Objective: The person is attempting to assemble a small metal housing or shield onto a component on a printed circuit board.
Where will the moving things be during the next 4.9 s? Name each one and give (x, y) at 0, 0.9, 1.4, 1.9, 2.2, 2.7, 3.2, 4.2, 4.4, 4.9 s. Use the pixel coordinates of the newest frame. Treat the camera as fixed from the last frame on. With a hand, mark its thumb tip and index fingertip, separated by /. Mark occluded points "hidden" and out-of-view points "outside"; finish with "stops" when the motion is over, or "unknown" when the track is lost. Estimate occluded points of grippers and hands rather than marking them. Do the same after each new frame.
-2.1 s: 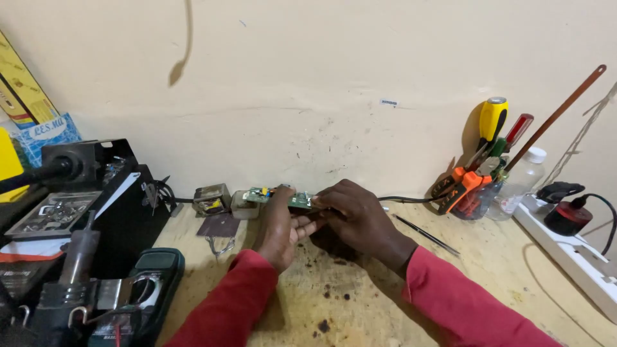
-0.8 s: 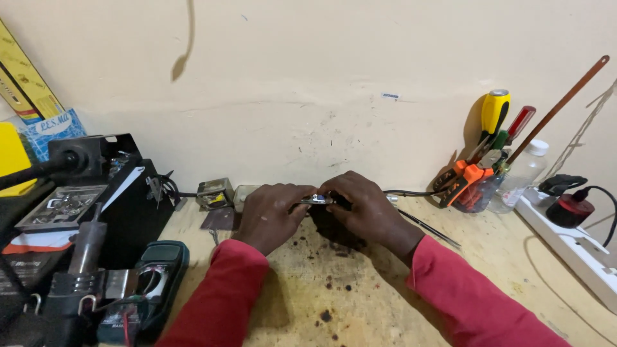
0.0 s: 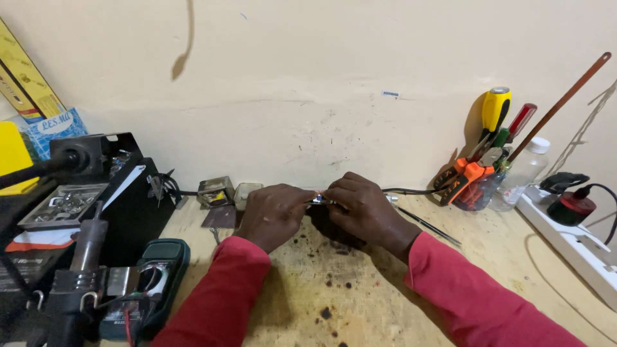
right hand: (328, 206)/(325, 202) (323, 205)/(317, 195) (324, 205)/(321, 203) (325, 206)/(326, 208) (325, 201)/(321, 196) (332, 202)/(326, 188) (331, 198)/(324, 189) (325, 203)/(320, 190) stops

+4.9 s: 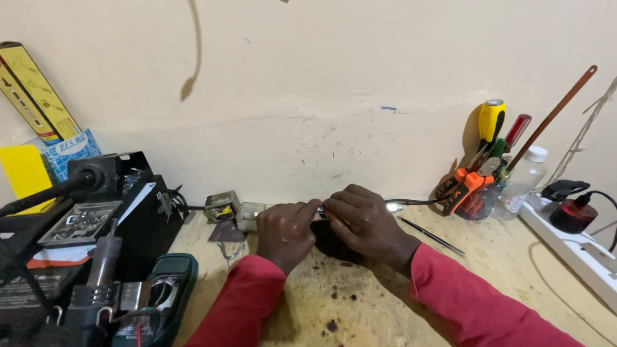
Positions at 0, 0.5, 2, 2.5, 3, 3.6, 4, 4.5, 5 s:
green circuit board: (319, 210) (320, 210) (321, 213) (322, 214) (322, 214) (320, 213) (314, 228) (312, 230) (317, 231)
small connector with blue insert: (321, 208) (322, 207) (319, 209) (320, 211) (321, 212) (323, 209) (326, 228) (325, 232) (327, 224)
left hand: (301, 217)/(316, 206) (320, 210)/(321, 202) (302, 212)/(318, 206) (299, 216)/(319, 208) (299, 215)/(321, 209) (318, 216)/(321, 202) (308, 231)/(321, 219) (307, 237)/(315, 226) (308, 240)/(315, 227)
right hand: (327, 214)/(321, 206) (328, 216)/(324, 205) (335, 217)/(325, 211) (334, 217)/(327, 213) (330, 218)/(329, 216) (335, 218)/(330, 209) (332, 233)/(328, 226) (330, 237)/(328, 234) (333, 224)/(329, 224)

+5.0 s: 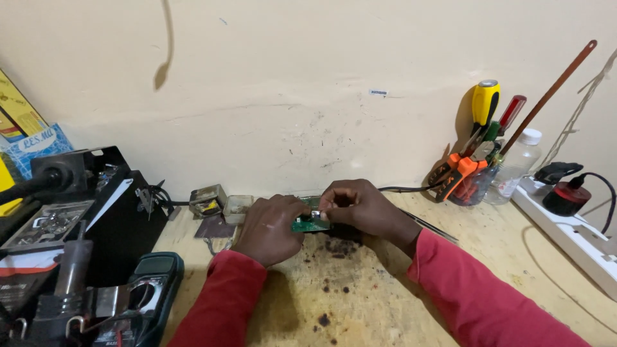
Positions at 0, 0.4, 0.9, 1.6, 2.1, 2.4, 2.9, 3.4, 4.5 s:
green circuit board: (308, 222) (317, 215) (316, 198) (324, 204) (309, 187) (302, 196) (318, 238) (317, 249) (331, 206)
small connector with blue insert: (317, 214) (340, 175) hidden hidden hidden hidden hidden hidden (379, 209)
left hand: (299, 231)/(306, 217) (296, 230)/(310, 217) (292, 203)/(303, 200) (285, 187)/(302, 189) (291, 178)/(292, 168) (286, 184)/(286, 169) (306, 208)/(309, 204) (310, 201)/(288, 210) (295, 204)/(293, 205)
right hand: (324, 215)/(320, 214) (346, 172)/(330, 165) (366, 165)/(361, 168) (346, 178)/(340, 177) (345, 166)/(335, 170) (360, 207)/(354, 208) (373, 218)/(372, 212) (253, 183)/(254, 181) (161, 169)/(162, 164)

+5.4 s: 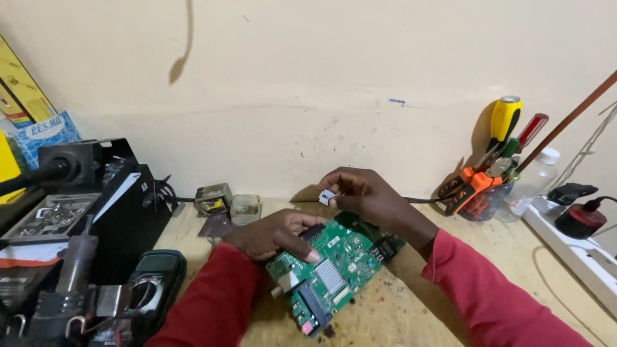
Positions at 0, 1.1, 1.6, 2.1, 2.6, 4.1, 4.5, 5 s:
small silver metal shield: (327, 197) (335, 220) (332, 223) (331, 227) (330, 229) stops
left hand: (320, 259)/(342, 226) (310, 256)/(332, 238) (310, 260)/(334, 242) (310, 258)/(331, 239) stops
right hand: (329, 204)/(320, 190) (334, 222)/(331, 220) (328, 224)/(328, 225) stops

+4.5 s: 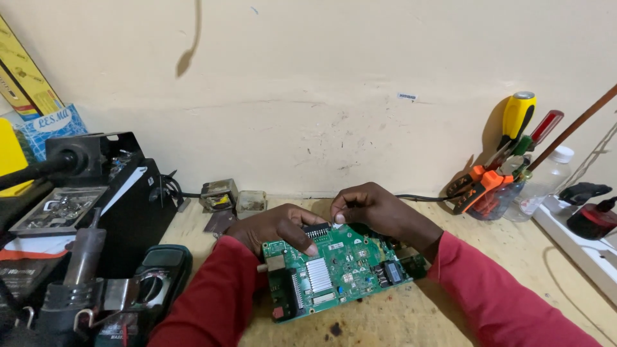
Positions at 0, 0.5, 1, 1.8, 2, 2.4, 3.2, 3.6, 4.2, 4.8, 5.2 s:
green circuit board: (341, 267) (342, 267) (342, 268) (342, 260) (334, 248) (331, 246) (330, 248) (313, 210) (309, 213) (309, 208) (336, 181)
small connector with blue insert: hidden hidden hidden hidden hidden hidden hidden (406, 219) (390, 203) (375, 188) hidden
small silver metal shield: (336, 225) (339, 225) (339, 225) (374, 165) (395, 153) (385, 160) (368, 172) (396, 184) (392, 231) stops
left hand: (314, 253)/(334, 233) (314, 252)/(333, 230) (314, 255)/(335, 232) (310, 249)/(331, 225) (306, 241)/(327, 212) (308, 230)/(329, 201) (307, 233)/(327, 205) (280, 212)/(297, 178) (291, 215)/(308, 173) (283, 200)/(298, 171) (316, 205)/(311, 161)
right hand: (333, 220)/(332, 222) (334, 218)/(333, 223) (333, 221)/(332, 223) (376, 163)/(371, 157) (394, 150)/(384, 144) (357, 180)/(370, 172) (365, 172)/(366, 172) (395, 186)/(396, 187) (403, 216)/(391, 212) (385, 188)/(375, 182) (374, 186)/(371, 184)

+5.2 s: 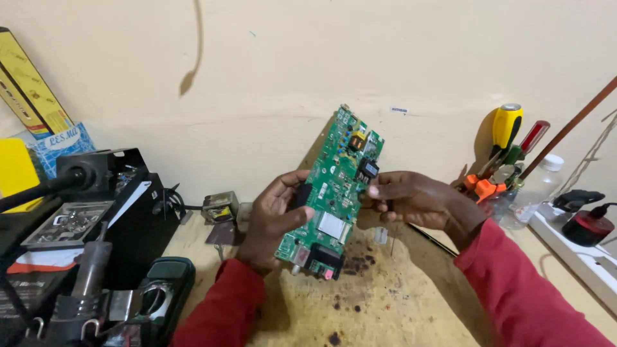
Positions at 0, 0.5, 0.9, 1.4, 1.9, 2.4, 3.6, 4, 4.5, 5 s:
green circuit board: (334, 191) (348, 225) (315, 182) (322, 192) (309, 188) (312, 196) (318, 210) (307, 202) (316, 195) (317, 197)
small connector with blue insert: hidden hidden hidden hidden (397, 166) (359, 183) (364, 184) (338, 200) (331, 204) (329, 206)
left hand: (313, 214)/(308, 171) (320, 203)/(301, 227) (294, 180)/(284, 207) (302, 194)/(313, 198) (295, 190)/(317, 206) (297, 192)/(320, 211) (303, 199)/(316, 211) (306, 197)/(320, 214) (301, 193)/(326, 209) (302, 196)/(324, 206)
right hand: (371, 195)/(367, 193) (348, 187)/(349, 186) (395, 176)/(383, 164) (383, 163)/(380, 175) (394, 176)/(389, 162) (348, 191)/(352, 180) (362, 201)/(355, 184) (331, 211)/(330, 198) (334, 199)/(322, 193) (336, 200)/(321, 187)

